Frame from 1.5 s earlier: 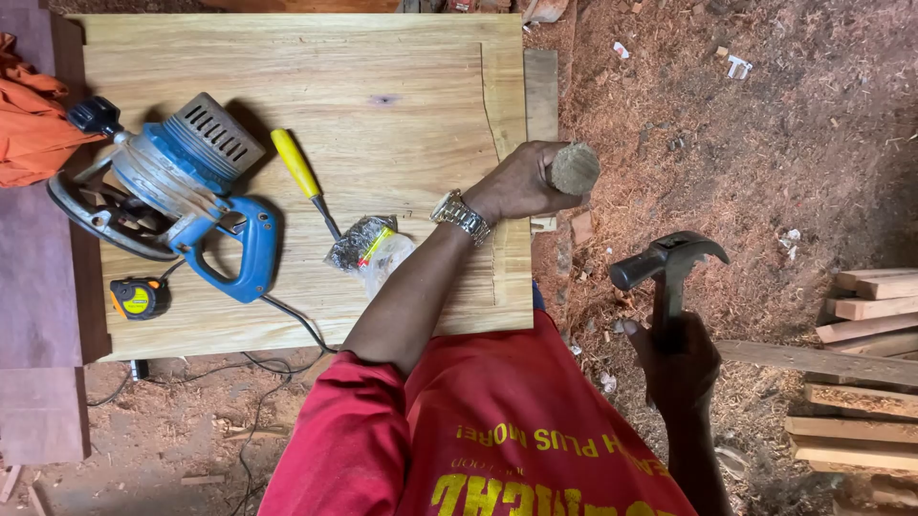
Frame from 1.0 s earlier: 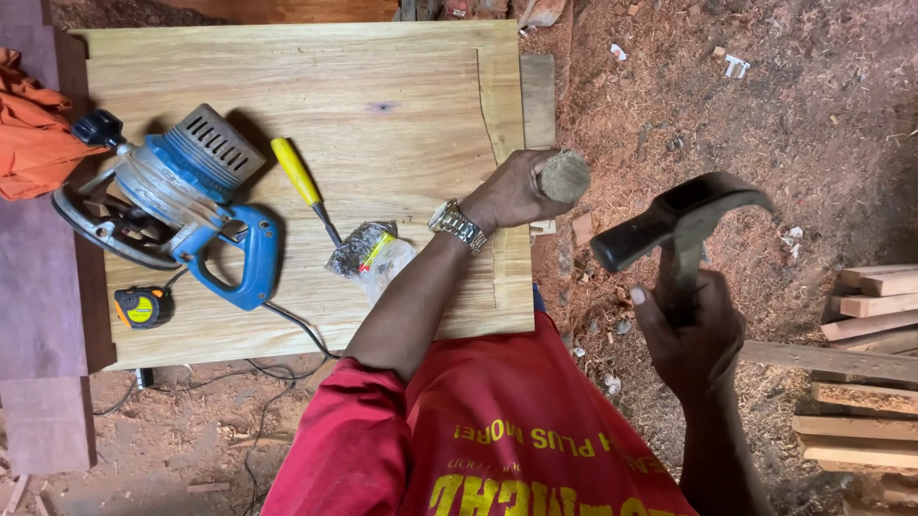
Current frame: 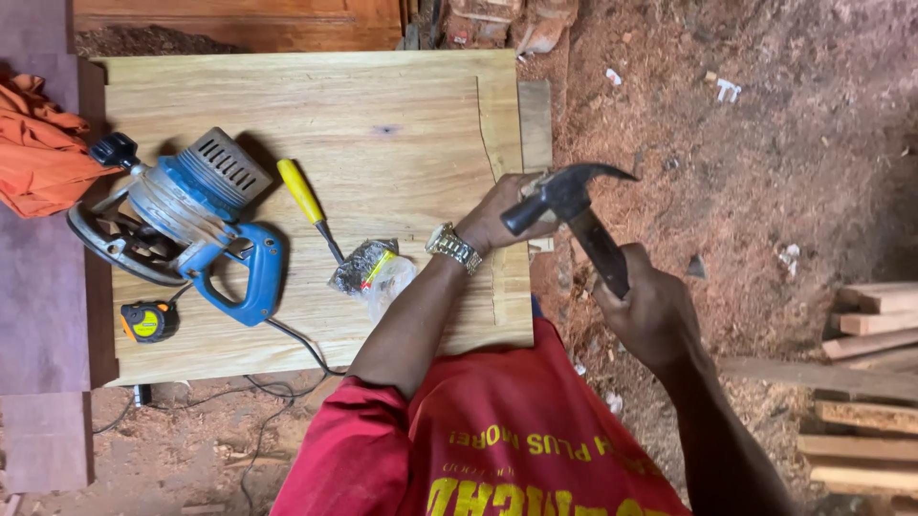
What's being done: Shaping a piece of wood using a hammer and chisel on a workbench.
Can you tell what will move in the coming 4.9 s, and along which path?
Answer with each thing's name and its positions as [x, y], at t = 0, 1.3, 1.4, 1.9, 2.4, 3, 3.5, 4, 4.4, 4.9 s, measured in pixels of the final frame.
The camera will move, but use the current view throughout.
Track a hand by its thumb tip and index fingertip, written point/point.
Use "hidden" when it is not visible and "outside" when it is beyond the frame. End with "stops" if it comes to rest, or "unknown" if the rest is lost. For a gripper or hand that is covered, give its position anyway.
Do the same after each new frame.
black claw hammer: [590, 232] [633, 247] [633, 248] [632, 248] [634, 244] [633, 242] [637, 239] [613, 232] [752, 226] [653, 220]
wooden-handled chisel: [538, 191] [557, 181] [557, 181] [556, 181] [556, 184] [558, 185] [556, 188] [552, 181] [558, 187] [551, 192]
left hand: [562, 226]/[560, 188] [574, 214]/[577, 179] [575, 213]/[578, 178] [573, 216]/[574, 176] [573, 214]/[574, 175] [573, 221]/[576, 177] [571, 230]/[572, 185] [570, 220]/[573, 185] [570, 223]/[571, 177] [569, 226]/[563, 167]
right hand: [602, 284]/[615, 270] [617, 290]/[633, 287] [616, 289]/[635, 287] [615, 290]/[634, 288] [616, 285]/[633, 287] [611, 282]/[632, 282] [617, 281]/[638, 278] [608, 276]/[623, 267] [677, 265]/[686, 263] [636, 267]/[653, 260]

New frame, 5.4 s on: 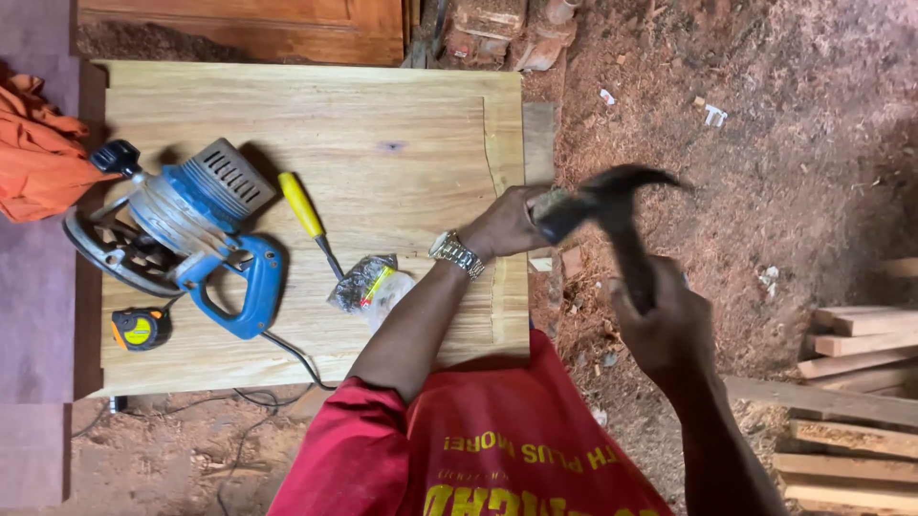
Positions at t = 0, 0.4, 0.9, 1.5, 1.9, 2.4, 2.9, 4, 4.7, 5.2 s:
black claw hammer: [624, 241] [597, 251] [653, 263] [620, 269] [625, 272] [626, 269] [632, 258] [619, 229] [600, 228] [606, 230]
wooden-handled chisel: [544, 205] [545, 211] [549, 213] [558, 192] [553, 194] [542, 184] [541, 184] [528, 188] [533, 174] [519, 179]
left hand: [564, 247]/[560, 193] [566, 247]/[563, 206] [567, 248]/[560, 182] [576, 225]/[576, 188] [568, 228]/[571, 194] [563, 217]/[564, 184] [558, 216]/[555, 179] [542, 210]/[541, 180] [531, 167]/[549, 169] [511, 162]/[532, 165]
right hand: [624, 295]/[641, 289] [608, 298]/[623, 276] [620, 287]/[642, 272] [611, 309]/[627, 292] [613, 312]/[626, 303] [612, 309]/[624, 304] [623, 292]/[632, 289] [604, 264]/[618, 246] [601, 273]/[607, 265] [606, 274]/[612, 257]

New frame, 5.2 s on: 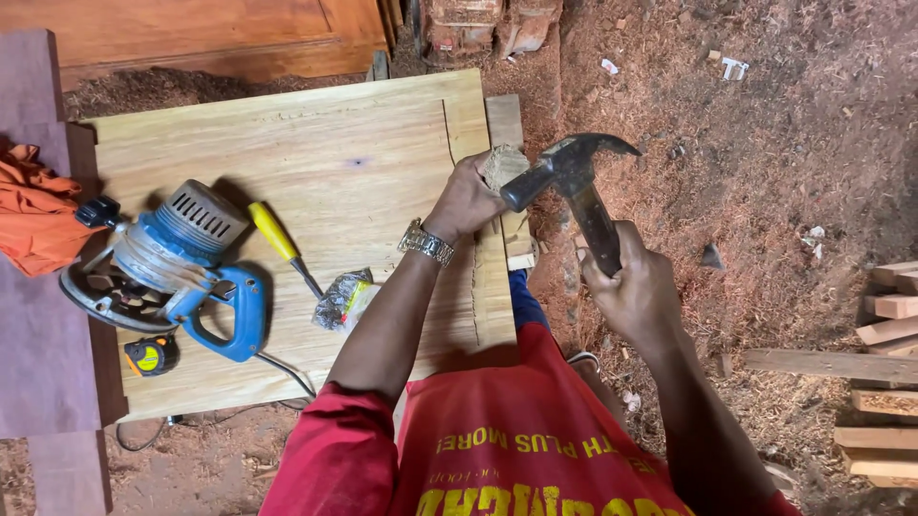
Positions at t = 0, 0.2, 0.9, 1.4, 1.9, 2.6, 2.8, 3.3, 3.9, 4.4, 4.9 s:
black claw hammer: [588, 209] [589, 208] [570, 217] [549, 221] [609, 230] [607, 244] [626, 246] [641, 249] [632, 240] stops
wooden-handled chisel: [502, 168] [502, 167] [493, 176] [492, 173] [479, 161] [506, 186] [524, 188] stops
left hand: [491, 153]/[514, 151] [507, 170]/[520, 154] [525, 208]/[523, 173] [520, 198]/[515, 168] [520, 181]/[501, 157] [539, 214]/[526, 182] [548, 218]/[538, 180] stops
right hand: [594, 256]/[598, 237] [592, 256]/[599, 238] [582, 243]/[582, 234] [578, 263]/[578, 239] [607, 265]/[618, 259] [590, 275]/[608, 277] [605, 283]/[625, 284] [621, 283]/[637, 285] [614, 278]/[632, 277] stops

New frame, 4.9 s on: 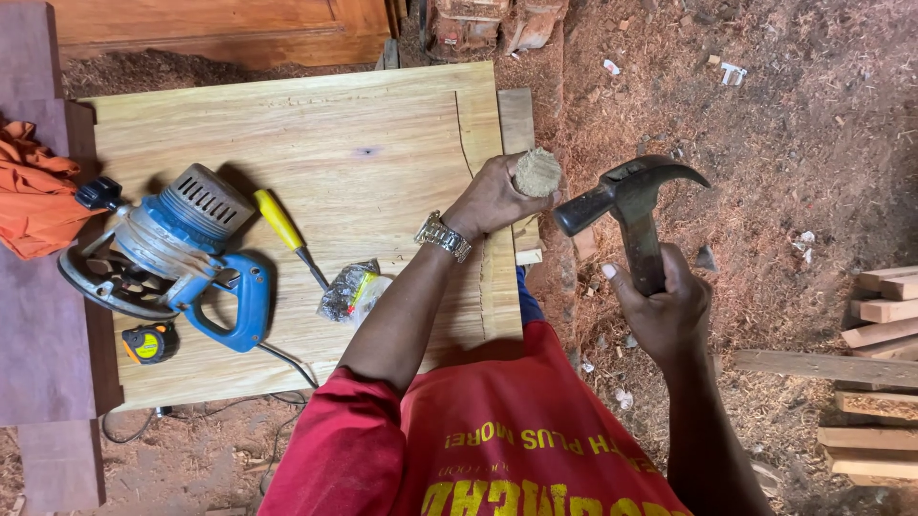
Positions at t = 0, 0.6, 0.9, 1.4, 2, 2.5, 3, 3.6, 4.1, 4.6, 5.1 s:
black claw hammer: [638, 232] [584, 212] [574, 221] [563, 222] [611, 223] [618, 233] [631, 241] [626, 247] [619, 238] stops
wooden-handled chisel: [535, 173] [525, 176] [521, 184] [515, 179] [508, 173] [523, 181] [542, 188] [543, 184] [538, 198] stops
left hand: [554, 207]/[550, 170] [557, 215]/[554, 182] [556, 222]/[561, 170] [552, 225]/[554, 195] [534, 193]/[526, 161] [549, 212]/[541, 165] [562, 223]/[561, 187] [562, 218]/[562, 181] [554, 237]/[553, 193] [554, 238]/[560, 191] [553, 239]/[547, 196]
right hand: [620, 271]/[638, 270] [599, 260]/[603, 244] [594, 257]/[600, 245] [591, 266]/[599, 243] [606, 262]/[619, 245] [617, 271]/[624, 265] [606, 283]/[628, 283] [599, 288]/[625, 275] [596, 283]/[622, 277] stops

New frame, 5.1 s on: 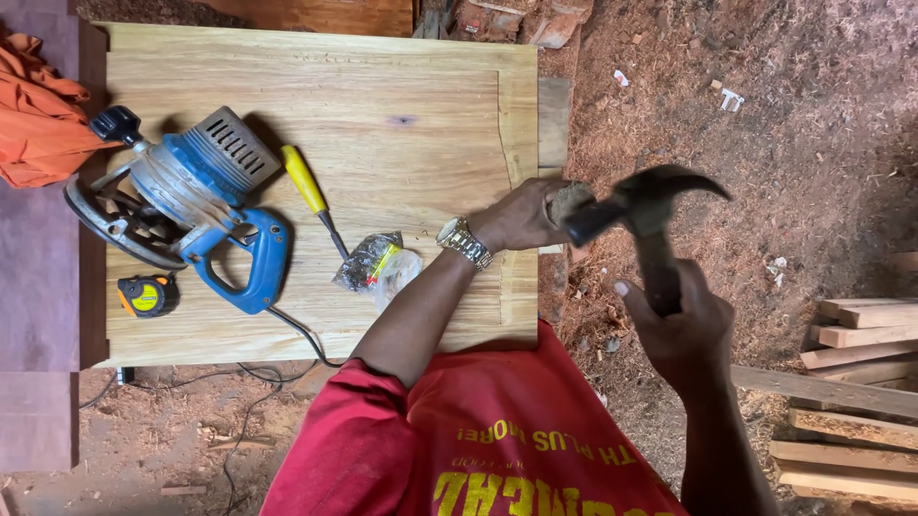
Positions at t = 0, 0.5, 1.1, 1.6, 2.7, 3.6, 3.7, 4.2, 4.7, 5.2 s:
black claw hammer: [653, 245] [657, 245] [671, 238] [613, 246] [610, 247] [628, 259] [645, 264] [641, 312] [684, 348] [679, 349]
wooden-handled chisel: [567, 204] [563, 206] [562, 210] [551, 212] [541, 207] [537, 160] [540, 165] [517, 187] [518, 315] [466, 127]
left hand: [578, 243]/[575, 200] [580, 241]/[580, 204] [575, 245]/[574, 198] [576, 242]/[578, 207] [563, 244]/[564, 198] [575, 184]/[552, 150] [574, 195]/[549, 153] [546, 214]/[521, 177] [560, 334]/[546, 324] [515, 157]/[499, 139]
right hand: [619, 290]/[650, 280] [625, 298]/[650, 291] [642, 289]/[667, 290] [619, 294]/[636, 277] [613, 289]/[625, 272] [615, 295]/[627, 282] [627, 298]/[638, 296] [608, 331]/[623, 335] [641, 355]/[659, 356] [639, 361]/[654, 353]

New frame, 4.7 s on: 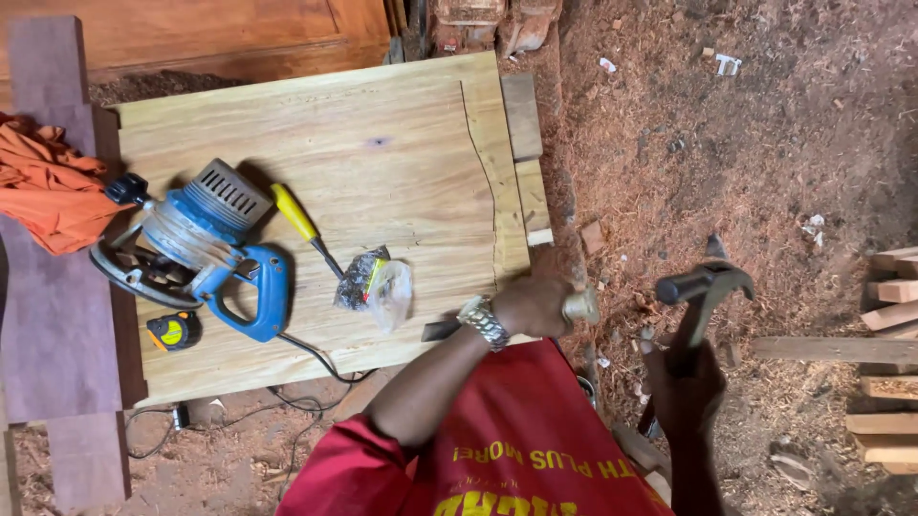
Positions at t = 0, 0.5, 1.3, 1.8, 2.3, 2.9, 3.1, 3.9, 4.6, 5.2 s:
black claw hammer: [691, 327] [684, 328] [678, 347] [688, 342] [683, 339] [679, 345] [670, 346] [571, 311] [525, 271] [543, 236]
wooden-handled chisel: [516, 317] [414, 145] [486, 145] [560, 182] [565, 177] [548, 228] [545, 246] [405, 289] [387, 394] [363, 373]
left hand: [561, 330]/[546, 322] [464, 164]/[451, 150] [529, 169]/[505, 128] [588, 212]/[579, 179] [587, 208]/[581, 177] [570, 264]/[573, 224] [569, 282]/[568, 244] [453, 301]/[428, 286] [413, 402]/[396, 390] [389, 369]/[384, 366]
right hand: [647, 341]/[667, 339] [644, 347]/[659, 336] [646, 374]/[652, 370] [642, 364]/[659, 359] [637, 360]/[658, 353] [636, 369]/[653, 363] [632, 374]/[647, 366] [546, 320]/[545, 306] [502, 281]/[506, 280] [516, 290]/[523, 276]

